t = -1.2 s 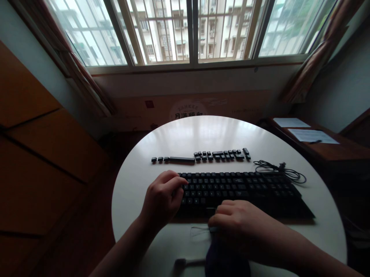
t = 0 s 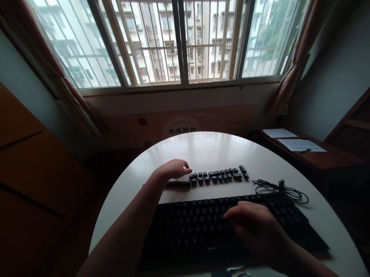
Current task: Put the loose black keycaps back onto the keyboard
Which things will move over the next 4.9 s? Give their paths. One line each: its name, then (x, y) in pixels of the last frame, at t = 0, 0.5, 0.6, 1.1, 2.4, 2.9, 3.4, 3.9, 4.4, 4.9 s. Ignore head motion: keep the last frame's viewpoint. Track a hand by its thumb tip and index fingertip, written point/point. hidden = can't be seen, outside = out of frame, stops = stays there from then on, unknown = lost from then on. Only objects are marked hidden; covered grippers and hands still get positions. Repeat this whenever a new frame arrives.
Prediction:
small black keycap: (191, 176) (191, 176) (190, 176) (191, 171) (227, 210) (215, 234) hidden hidden hidden hidden
left hand: (192, 171)/(188, 171) (190, 178)/(190, 173) (190, 179)/(190, 173) (189, 175)/(190, 174) (223, 225)/(217, 226) (208, 202)/(207, 196) (211, 205)/(210, 196) stops
right hand: (233, 220)/(227, 223) (232, 225)/(226, 229) (230, 229)/(225, 233) (232, 226)/(227, 228) (227, 226)/(227, 223) (223, 244)/(218, 242) (216, 243)/(217, 253) (215, 243)/(216, 250) (216, 244)/(216, 248) (215, 247)/(215, 251)

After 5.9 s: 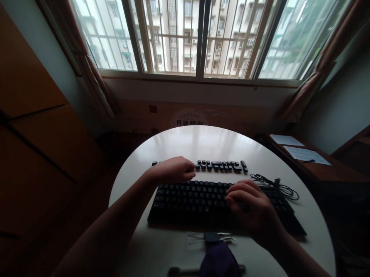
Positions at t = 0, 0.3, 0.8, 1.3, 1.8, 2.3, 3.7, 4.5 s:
small black keycap: (199, 162) (199, 162) (199, 162) (199, 162) (196, 157) (219, 196) hidden hidden
left hand: (195, 177)/(188, 180) (195, 191)/(187, 193) (203, 216)/(196, 210) (204, 213)/(196, 209) (203, 210)/(196, 207) (200, 210)/(196, 204) (198, 210)/(194, 206) (197, 211)/(197, 204)
right hand: (230, 198)/(228, 204) (235, 193)/(232, 195) (210, 159)/(207, 161) (200, 162)/(198, 160) (197, 159)/(195, 159) (222, 205)/(217, 202) (221, 221)/(209, 207) (206, 160)/(203, 158)

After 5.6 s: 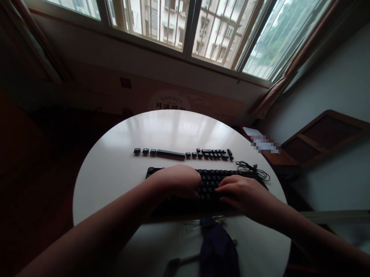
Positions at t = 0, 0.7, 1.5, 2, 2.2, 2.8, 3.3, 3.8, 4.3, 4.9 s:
small black keycap: (198, 150) (198, 150) (198, 150) (198, 150) (196, 149) (228, 171) (224, 187) (221, 187) hidden hidden
left hand: (196, 199)/(191, 194) (196, 199)/(190, 195) (195, 199)/(190, 194) (194, 199)/(190, 194) (194, 200)/(189, 195) (214, 187)/(208, 181) (218, 198)/(223, 173) (217, 204)/(223, 177) stops
right hand: (223, 199)/(216, 195) (219, 199)/(212, 194) (220, 164)/(214, 158) (201, 150)/(197, 148) (199, 151)/(196, 150) (233, 175)/(226, 172) (229, 199)/(221, 196) (227, 198)/(219, 195) (225, 196)/(217, 194) (235, 207)/(216, 195)

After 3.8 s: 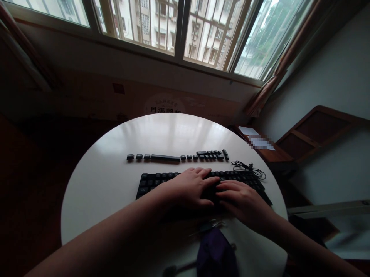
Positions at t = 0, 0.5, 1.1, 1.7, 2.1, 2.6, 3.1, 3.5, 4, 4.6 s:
long black Shift keycap: (201, 152) (201, 152) (201, 152) (201, 152) (201, 152) (199, 153) (210, 150) (231, 195) (227, 197) (228, 198)
right hand: (224, 200)/(216, 198) (221, 199)/(214, 197) (232, 209)/(212, 198) (228, 175)/(217, 175) (207, 150)/(203, 149) (204, 152)/(200, 154) (216, 152)/(213, 150) (238, 196)/(231, 197) (233, 199)/(224, 199) (234, 201)/(225, 201)

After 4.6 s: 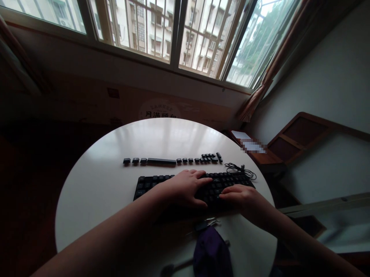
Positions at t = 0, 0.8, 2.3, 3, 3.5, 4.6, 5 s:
small black keycap: (203, 155) (203, 155) (203, 155) (203, 149) (236, 187) (235, 192) (235, 192)
left hand: (205, 210)/(212, 179) (205, 210)/(212, 180) (217, 215)/(221, 201) (214, 211)/(215, 204) (216, 215)/(225, 196) (221, 214)/(226, 198) (221, 213)/(225, 197)
right hand: (228, 200)/(219, 201) (228, 199)/(218, 200) (208, 151)/(203, 150) (205, 151)/(202, 151) (242, 193)/(235, 191) (239, 195)/(233, 195) (239, 194)/(232, 193)

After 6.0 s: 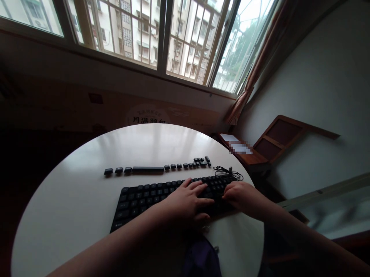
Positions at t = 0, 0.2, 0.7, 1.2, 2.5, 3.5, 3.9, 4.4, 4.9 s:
small black keycap: (195, 159) (195, 159) (195, 159) (195, 159) (233, 194) hidden hidden hidden hidden
small black keycap: (199, 159) (199, 159) (199, 159) (199, 159) (199, 159) (199, 159) (199, 159) (199, 159) (208, 158)
right hand: (228, 199)/(225, 204) (223, 188)/(218, 192) (199, 158)/(197, 158) (197, 161)/(193, 160) (236, 198)/(231, 197) (237, 207)/(229, 196) (209, 160)/(205, 157) (201, 160)/(199, 159) (211, 161)/(209, 160)

